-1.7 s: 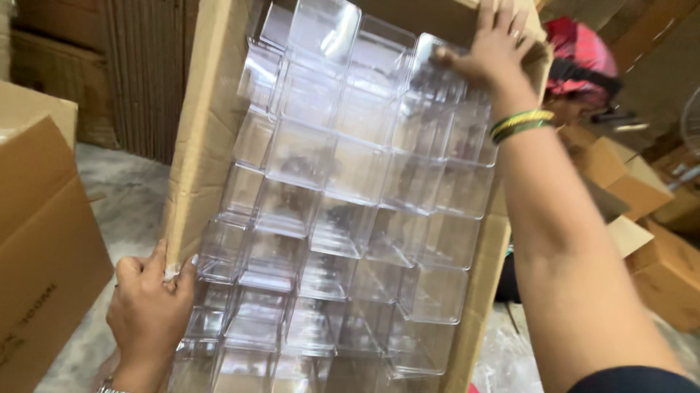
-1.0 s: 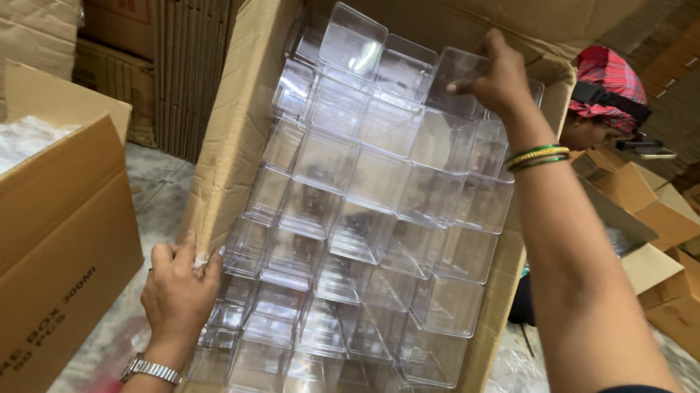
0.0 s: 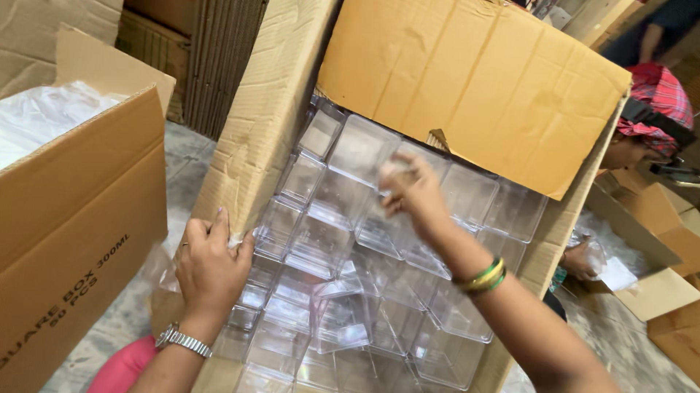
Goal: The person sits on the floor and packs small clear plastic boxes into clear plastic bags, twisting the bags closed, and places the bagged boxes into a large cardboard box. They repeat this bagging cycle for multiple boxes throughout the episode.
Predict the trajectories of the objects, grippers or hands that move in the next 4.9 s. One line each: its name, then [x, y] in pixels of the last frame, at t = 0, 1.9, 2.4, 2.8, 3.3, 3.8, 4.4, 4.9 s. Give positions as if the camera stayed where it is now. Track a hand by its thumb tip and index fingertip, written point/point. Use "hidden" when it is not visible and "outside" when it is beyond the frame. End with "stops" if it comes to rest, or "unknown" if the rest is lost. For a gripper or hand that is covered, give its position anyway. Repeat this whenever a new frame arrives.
large open cardboard carton of clear boxes: [388, 224] [378, 249] [378, 267] [378, 289] stops
small clear plastic box: [341, 314] [411, 307] [451, 288] [416, 346] [379, 327] [331, 358] outside outside
clear square plastic lid: hidden hidden outside outside outside outside [207, 383] [247, 367]
thin clear plastic bag: [162, 267] [149, 275] hidden hidden hidden outside outside outside
right hand: [386, 174]/[391, 154] [419, 313]/[412, 266] [445, 320]/[456, 282] [420, 342]/[422, 315] [387, 345]/[389, 338] outside outside/[261, 366] outside

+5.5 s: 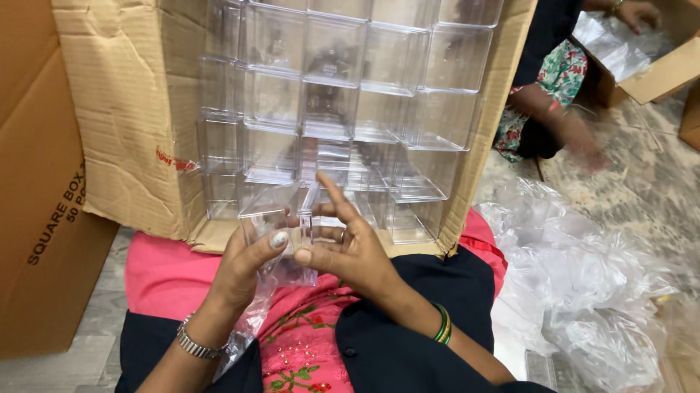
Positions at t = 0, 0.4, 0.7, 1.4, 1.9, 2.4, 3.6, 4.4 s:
small clear plastic box: [287, 238] [287, 243] [271, 246] [272, 252] [272, 257] [272, 257] [273, 255] [281, 166]
clear square plastic lid: [268, 227] [281, 222] [266, 224] [277, 227] [276, 229] [275, 227] [278, 225] [274, 163]
thin clear plastic bag: [252, 314] [246, 321] [242, 325] [237, 334] [243, 337] [242, 338] [242, 336] [203, 314]
left hand: [276, 238]/[285, 209] [289, 255]/[282, 208] [267, 248]/[265, 202] [266, 251]/[277, 213] [263, 258]/[274, 213] [258, 248]/[276, 212] [257, 248]/[270, 208] [200, 200]/[210, 189]
right hand: [305, 259]/[326, 179] [309, 265]/[318, 188] [297, 281]/[307, 194] [285, 280]/[302, 195] [286, 289]/[300, 206] [289, 293]/[297, 214] [290, 291]/[302, 209] [275, 177]/[310, 118]

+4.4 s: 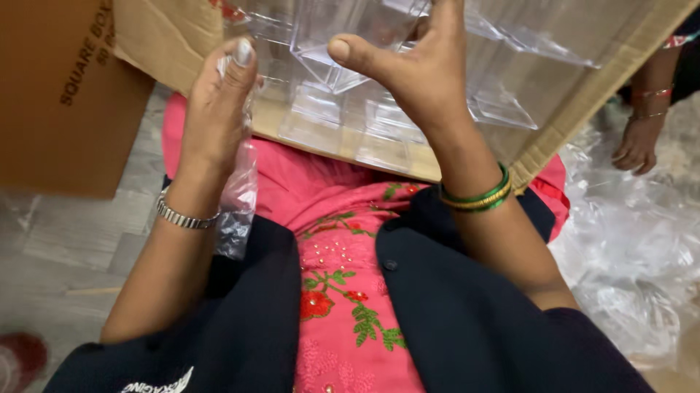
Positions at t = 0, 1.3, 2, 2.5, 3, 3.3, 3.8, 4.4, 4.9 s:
small clear plastic box: [345, 38] [317, 114] [347, 131] [323, 169] [335, 83] hidden hidden hidden hidden
clear square plastic lid: [345, 27] [395, 117] [357, 103] [328, 140] [337, 61] hidden hidden hidden hidden
thin clear plastic bag: [237, 191] [284, 186] [255, 182] [227, 162] [224, 136] [308, 143] [371, 160] [377, 149] [365, 147]
left hand: [242, 66]/[252, 55] [306, 96]/[334, 88] [325, 103]/[344, 85] [280, 123]/[316, 118] [267, 101]/[282, 106] [280, 93]/[321, 73] [373, 126]/[376, 111] [363, 127]/[361, 115] [358, 136]/[362, 122]
right hand: [337, 51]/outside [383, 129]/[416, 36] [354, 159]/[382, 66] [345, 172]/[348, 102] [334, 102]/[338, 47] [308, 153]/[318, 133] [405, 125]/[417, 111] [451, 118]/[432, 130] [423, 148]/[430, 111]

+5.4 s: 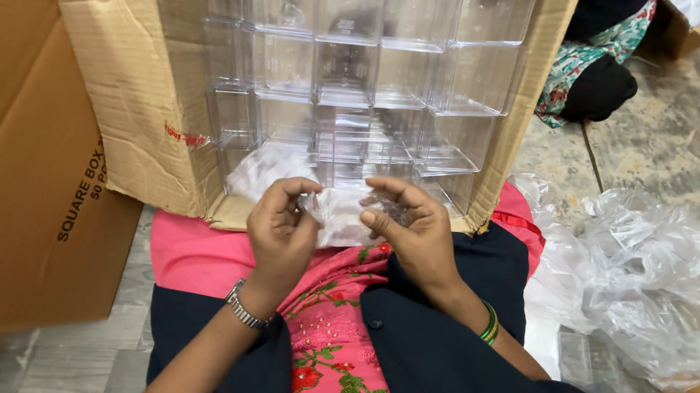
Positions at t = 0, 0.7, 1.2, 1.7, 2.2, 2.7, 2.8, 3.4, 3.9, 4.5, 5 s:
thin clear plastic bag: [334, 210] [367, 234] [363, 227] [344, 160] [371, 234] [515, 246] [609, 275] [566, 267] hidden hidden hidden
left hand: [318, 206]/[316, 187] [340, 224]/[327, 219] [317, 211]/[314, 226] [345, 164]/[328, 153] [337, 184]/[337, 202] [363, 234]/[370, 224] [376, 267]/[384, 250] [379, 271]/[365, 243] [360, 275]/[353, 237] [331, 273]/[327, 241] [335, 268]/[331, 233]
right hand: [372, 213]/[375, 187] [421, 195]/[409, 202] [427, 209]/[419, 231] [398, 131]/[396, 121] [372, 193]/[363, 190] [557, 255]/[547, 248] [635, 297]/[621, 285] [600, 285]/[569, 283] [640, 285]/[656, 299] [571, 250]/[607, 249] [515, 299]/[524, 299]

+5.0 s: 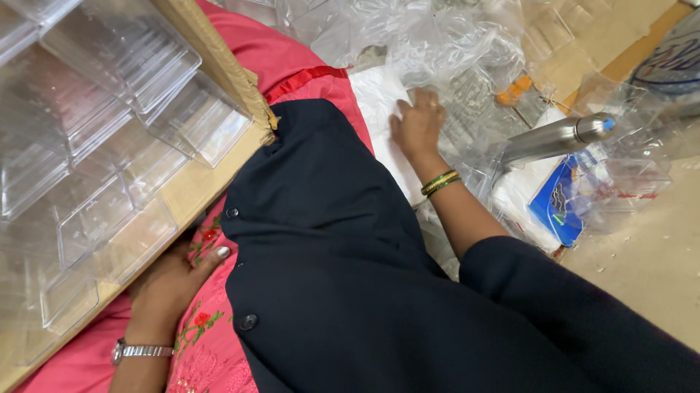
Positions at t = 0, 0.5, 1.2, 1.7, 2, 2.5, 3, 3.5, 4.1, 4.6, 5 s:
bunch of whitish plastic bags: [383, 115] [383, 115] [383, 115] [383, 115] [390, 108] [379, 108] [389, 92] [401, 102] outside [204, 177] [96, 308]
left hand: [229, 251]/[196, 224] [230, 250]/[191, 214] [233, 247]/[193, 210] [237, 246]/[196, 211] [238, 244]/[195, 211] [228, 273]/[213, 255] [204, 308]/[189, 264] [205, 302]/[177, 267] [195, 306]/[177, 268] [190, 235]/[60, 210] [177, 271]/[131, 266]
right hand: [391, 119]/[397, 112] [383, 114]/[396, 92] [395, 118]/[410, 104] [401, 106]/[403, 106] [393, 108]/[402, 107] [392, 115]/[400, 109] [412, 95]/[419, 94] [449, 51]/[458, 52] outside outside [147, 130]/[144, 133]

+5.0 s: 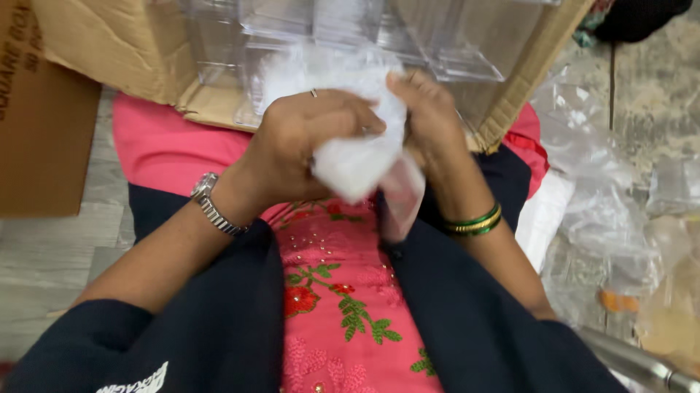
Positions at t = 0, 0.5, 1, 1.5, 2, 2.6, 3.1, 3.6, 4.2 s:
bunch of whitish plastic bags: [348, 126] [394, 60] [380, 93] [379, 92] [375, 103] [268, 120] [197, 106] [187, 143] outside
left hand: [366, 156]/[361, 126] [369, 87]/[372, 45] [385, 89]/[405, 78] [397, 86]/[406, 113] [407, 112]/[417, 108] [262, 66]/[238, 15] [161, 8]/outside outside outside
right hand: [401, 72]/[394, 71] [449, 66]/[448, 50] [398, 108]/[397, 117] [366, 121]/[385, 124] [450, 45]/[436, 63] [298, 177]/[286, 154] [294, 191]/[271, 175] [340, 176]/[336, 179] [223, 254]/[185, 288]

